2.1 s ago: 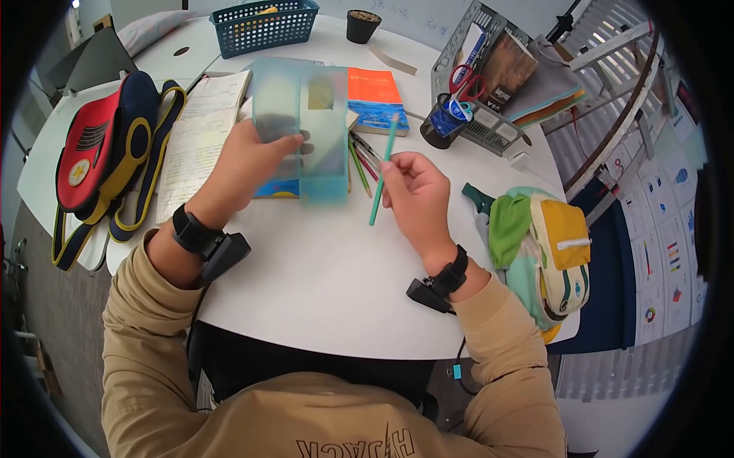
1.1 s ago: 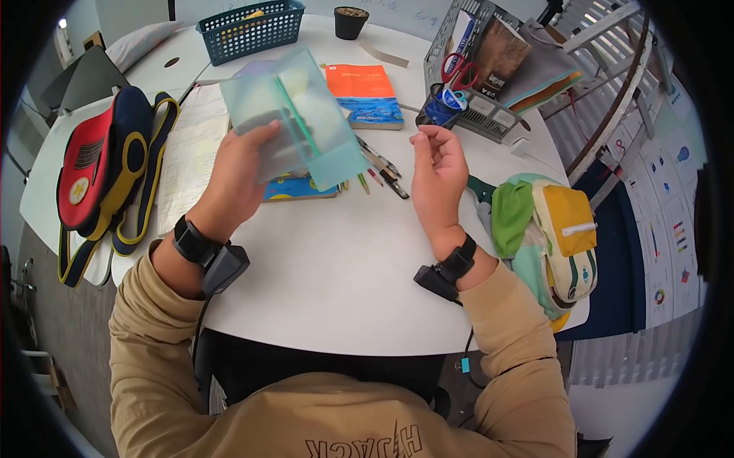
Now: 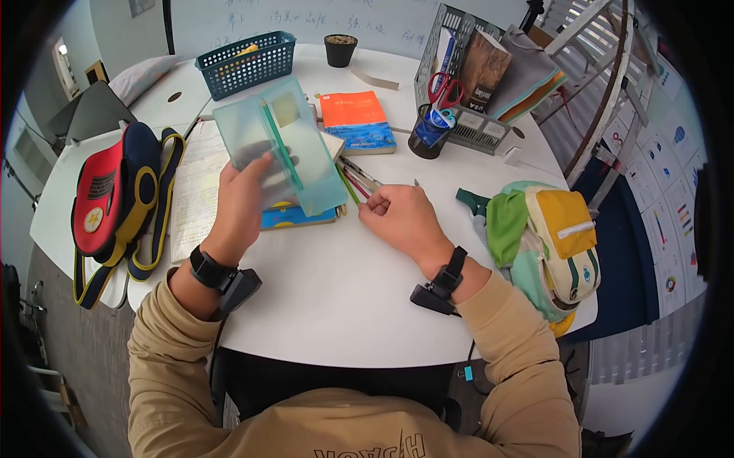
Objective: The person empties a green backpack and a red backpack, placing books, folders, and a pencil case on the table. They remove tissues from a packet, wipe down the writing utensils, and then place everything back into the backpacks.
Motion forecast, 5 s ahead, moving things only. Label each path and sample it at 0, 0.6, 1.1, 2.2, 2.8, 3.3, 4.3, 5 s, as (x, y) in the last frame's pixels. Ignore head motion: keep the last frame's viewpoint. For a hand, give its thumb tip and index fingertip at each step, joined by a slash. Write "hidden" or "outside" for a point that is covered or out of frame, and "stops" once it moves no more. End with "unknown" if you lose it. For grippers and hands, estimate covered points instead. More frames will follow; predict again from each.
translucent teal pencil case: (281, 147) (291, 154) (276, 147) (325, 186) (326, 187) (328, 189) (326, 184) (322, 182)
teal pencil: (282, 145) (293, 149) (277, 145) (326, 185) (328, 187) (332, 191) (329, 185) (322, 181)
lime green pencil: (349, 187) (350, 191) (353, 174) (320, 178) (327, 173) (352, 175) (331, 170) (337, 124)
left hand: (268, 155)/(279, 144) (277, 161)/(287, 149) (264, 155)/(273, 145) (310, 188)/(322, 178) (311, 192)/(321, 180) (315, 196)/(326, 183) (311, 194)/(320, 178) (305, 189)/(315, 174)
right hand: (364, 209)/(372, 210) (367, 213)/(374, 213) (367, 201)/(377, 204) (355, 206)/(367, 208) (350, 222)/(358, 215) (358, 217)/(370, 214) (357, 211)/(364, 196) (374, 175)/(375, 173)

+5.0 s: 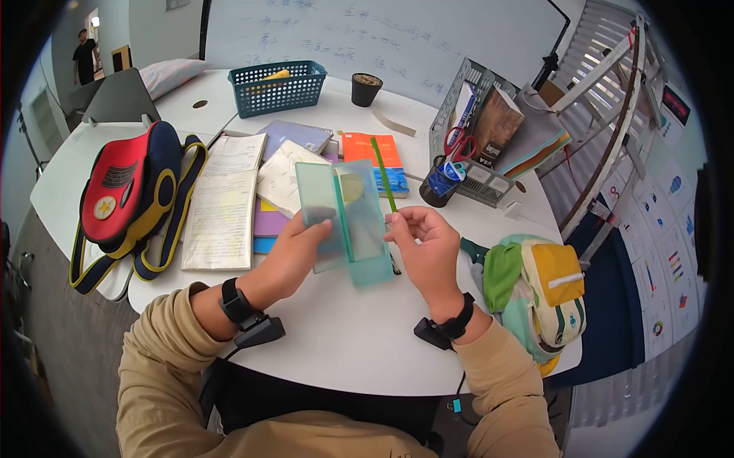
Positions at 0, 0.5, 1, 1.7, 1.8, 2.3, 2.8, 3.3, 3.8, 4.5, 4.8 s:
translucent teal pencil case: (343, 219) (356, 231) (350, 227) (358, 234) (363, 241) (362, 242) (359, 239) (309, 184) (306, 189) (336, 211) (363, 236)
teal pencil: (343, 218) (355, 231) (349, 226) (357, 234) (363, 241) (363, 243) (360, 239) (306, 184) (304, 188) (334, 210) (359, 237)
lime green pencil: (384, 177) (387, 242) (356, 226) (363, 233) (368, 240) (369, 243) (366, 238) (311, 183) (309, 188) (340, 210) (365, 238)
gray pencil: (436, 280) (436, 280) (436, 280) (401, 232) (390, 238) (374, 239) (374, 233) (322, 177) (318, 182) (350, 206) (376, 236)
natural wood pencil: hidden hidden hidden hidden hidden hidden hidden (378, 219) (382, 225) (401, 225) (386, 244)
left hand: (328, 223)/(337, 210) (339, 232)/(350, 220) (331, 222)/(340, 215) (343, 233)/(352, 222) (348, 240)/(358, 232) (346, 241)/(358, 233) (345, 238)/(357, 229) (290, 180)/(305, 176) (287, 184)/(300, 182) (319, 204)/(329, 197) (346, 230)/(356, 218)
right hand: (393, 219)/(394, 217) (404, 206)/(404, 205) (411, 221)/(424, 223) (403, 225)/(407, 234) (391, 234)/(398, 242) (378, 250)/(386, 246) (378, 246)/(389, 239) (394, 229)/(401, 226) (395, 244)/(403, 241) (422, 196)/(419, 193) (387, 221)/(390, 205)

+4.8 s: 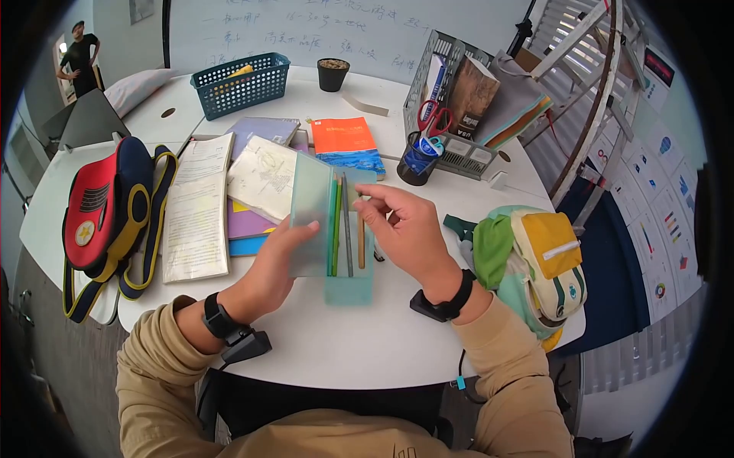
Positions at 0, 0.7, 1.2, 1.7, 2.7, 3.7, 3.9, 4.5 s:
translucent teal pencil case: (335, 227) (310, 208) (317, 215) (322, 218) (303, 202) (289, 188) (276, 183) (274, 184)
teal pencil: (331, 228) (312, 208) (320, 215) (326, 219) (301, 201) (290, 190) (276, 184) (273, 187)
lime green pencil: (337, 228) (316, 208) (326, 214) (331, 218) (307, 200) (295, 188) (281, 182) (278, 185)
gray pencil: (347, 226) (319, 200) (326, 202) (334, 205) (445, 135) (413, 127) hidden hidden
natural wood pencil: (361, 232) (334, 211) (344, 206) (335, 225) (318, 207) (301, 193) (287, 186) (286, 187)
left hand: (315, 223)/(327, 208) (295, 216)/(302, 193) (307, 221)/(313, 201) (308, 222)/(315, 205) (278, 201)/(293, 190) (266, 190)/(278, 185) (252, 186)/(267, 177) (249, 186)/(264, 176)
right hand: (359, 208)/(361, 190) (350, 229)/(363, 226) (350, 226)/(364, 229) (358, 244)/(365, 240) (466, 135)/(468, 141) (423, 108)/(437, 103) (354, 185)/(357, 181) (340, 233)/(359, 232)

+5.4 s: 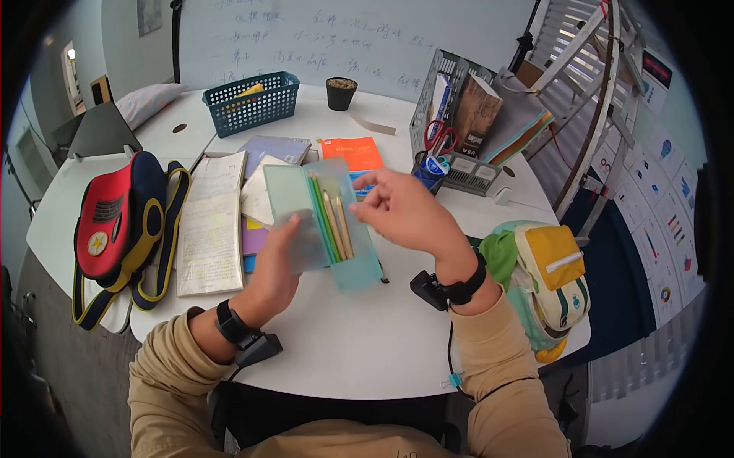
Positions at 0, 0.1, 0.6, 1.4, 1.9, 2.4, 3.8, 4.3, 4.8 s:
translucent teal pencil case: (322, 220) (304, 209) (270, 194) (332, 239) (339, 241) (339, 243) (280, 197) (283, 199) (301, 212)
teal pencil: (322, 221) (302, 209) (268, 195) (331, 241) (340, 241) (344, 258) (284, 194) (288, 198) (304, 212)
lime green pencil: (328, 220) (307, 208) (272, 194) (335, 241) (344, 244) (348, 258) (289, 193) (292, 197) (309, 211)
natural wood pencil: (335, 226) (314, 211) (279, 195) (340, 249) (349, 255) (354, 259) (298, 196) (300, 200) (317, 217)
natural wood pencil: (344, 227) (323, 211) (287, 193) (348, 253) (358, 256) (360, 260) (305, 195) (308, 199) (325, 217)
dark red pencil: hidden hidden (347, 226) (383, 214) (352, 225) (344, 242) (281, 198) (284, 200) (301, 215)
gray and clear pen: (352, 221) (352, 221) (352, 221) (352, 221) (352, 221) (352, 221) (352, 221) (365, 214) (322, 202)
left hand: (295, 217)/(309, 208) (276, 207)/(294, 197) (248, 197)/(262, 189) (311, 220)/(328, 226) (314, 224)/(337, 227) (315, 225)/(337, 225) (250, 200)/(280, 185) (253, 200)/(282, 188) (280, 214)/(301, 201)
right hand: (356, 207)/(359, 195) (367, 194)/(369, 184) (353, 235)/(360, 229) (395, 184)/(402, 190) (355, 192)/(364, 207) (340, 215)/(353, 221) (374, 216)/(380, 209) (386, 225)/(389, 221) (350, 220)/(355, 212)

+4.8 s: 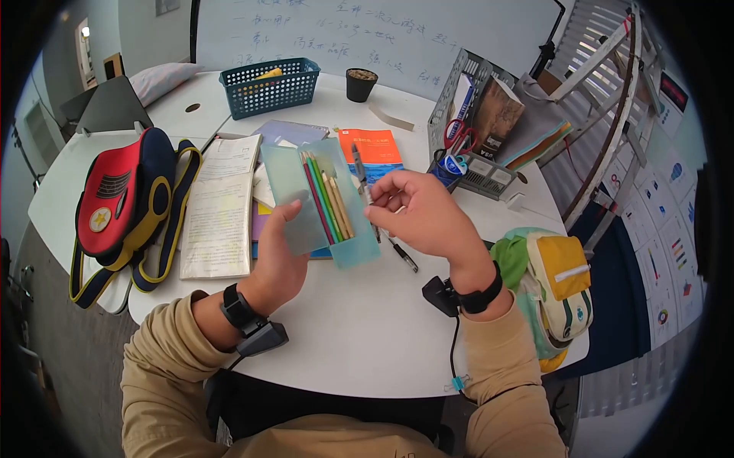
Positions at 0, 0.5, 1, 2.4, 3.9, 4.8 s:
translucent teal pencil case: (319, 200) (326, 207) (324, 206) (308, 197) (339, 216) (327, 208)
teal pencil: (322, 200) (330, 207) (328, 205) (312, 194) (343, 215) (332, 208)
lime green pencil: (327, 199) (335, 206) (333, 204) (316, 192) (348, 214) (336, 207)
natural wood pencil: (335, 206) (343, 213) (341, 210) (324, 193) (356, 220) (344, 212)
natural wood pencil: (343, 207) (350, 213) (349, 212) (332, 190) (364, 224) (352, 215)
dark red pencil: (318, 203) (325, 210) (324, 208) (307, 196) (339, 217) (327, 211)
gray and clear pen: (365, 189) (343, 196) (344, 198) (329, 177) (360, 206) (344, 192)
black-capped clear pen: (400, 251) (400, 251) (400, 251) (400, 251) (369, 214) (353, 196)
left hand: (297, 201)/(319, 189) (302, 206)/(327, 195) (301, 206)/(327, 193) (271, 199)/(297, 184) (315, 221)/(328, 199) (305, 213)/(323, 199)
right hand: (370, 212)/(374, 204) (354, 216)/(367, 203) (361, 214)/(369, 210) (387, 223)/(397, 216) (374, 205)/(384, 198) (378, 231)/(390, 224)

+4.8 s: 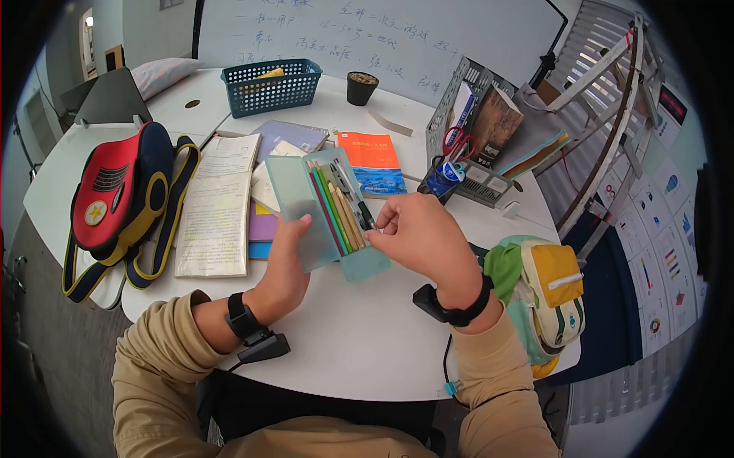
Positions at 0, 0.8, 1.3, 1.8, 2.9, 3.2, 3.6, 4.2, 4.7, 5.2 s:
translucent teal pencil case: (326, 211) (323, 208) (286, 180) (284, 179) (316, 199) (327, 211) (322, 207) (282, 180) (283, 180) (287, 187)
teal pencil: (330, 211) (327, 208) (288, 179) (286, 179) (320, 199) (331, 203) (326, 206) (286, 180) (286, 182) (290, 185)
lime green pencil: (335, 210) (332, 207) (292, 176) (289, 177) (325, 197) (335, 201) (330, 204) (290, 178) (290, 179) (294, 183)
natural wood pencil: (343, 215) (341, 213) (300, 179) (298, 180) (333, 204) (344, 207) (339, 210) (298, 180) (300, 181) (303, 185)
natural wood pencil: (351, 218) (350, 214) (309, 179) (307, 180) (341, 205) (351, 208) (347, 210) (307, 180) stops
dark red pencil: (326, 213) (323, 211) (284, 182) (281, 183) (315, 201) (330, 214) (320, 208) (280, 184) (281, 185) (286, 189)
gray and clear pen: (347, 195) (347, 196) (306, 165) (303, 166) (346, 193) (353, 191) (349, 199) (301, 165) (304, 168) (309, 171)
black-capped clear pen: (356, 199) (352, 196) (311, 163) (310, 161) (348, 189) (359, 186) (353, 195) (308, 160) (314, 163) (316, 166)
black-capped clear pen: hidden hidden (349, 236) (349, 236) (373, 178) (339, 206) (323, 208) (282, 184) (283, 185) (288, 187)
white and blue pen: hidden hidden hidden hidden hidden hidden hidden hidden (350, 219) (385, 199)
left hand: (304, 215)/(322, 201) (299, 212)/(321, 199) (261, 185)/(280, 173) (259, 184)/(276, 172) (293, 199)/(309, 187) (307, 212)/(328, 202) (295, 204)/(315, 195) (255, 185)/(276, 173) (257, 188)/(276, 176) (267, 189)/(291, 178)
right hand: (376, 235)/(388, 228) (373, 224)/(384, 222) (368, 219)/(380, 221) (355, 241)/(364, 231) (379, 217)/(390, 214) (349, 244)/(360, 236) (365, 194)/(373, 198) (344, 223)/(352, 230) (352, 226)/(358, 236) (409, 220)/(422, 230)

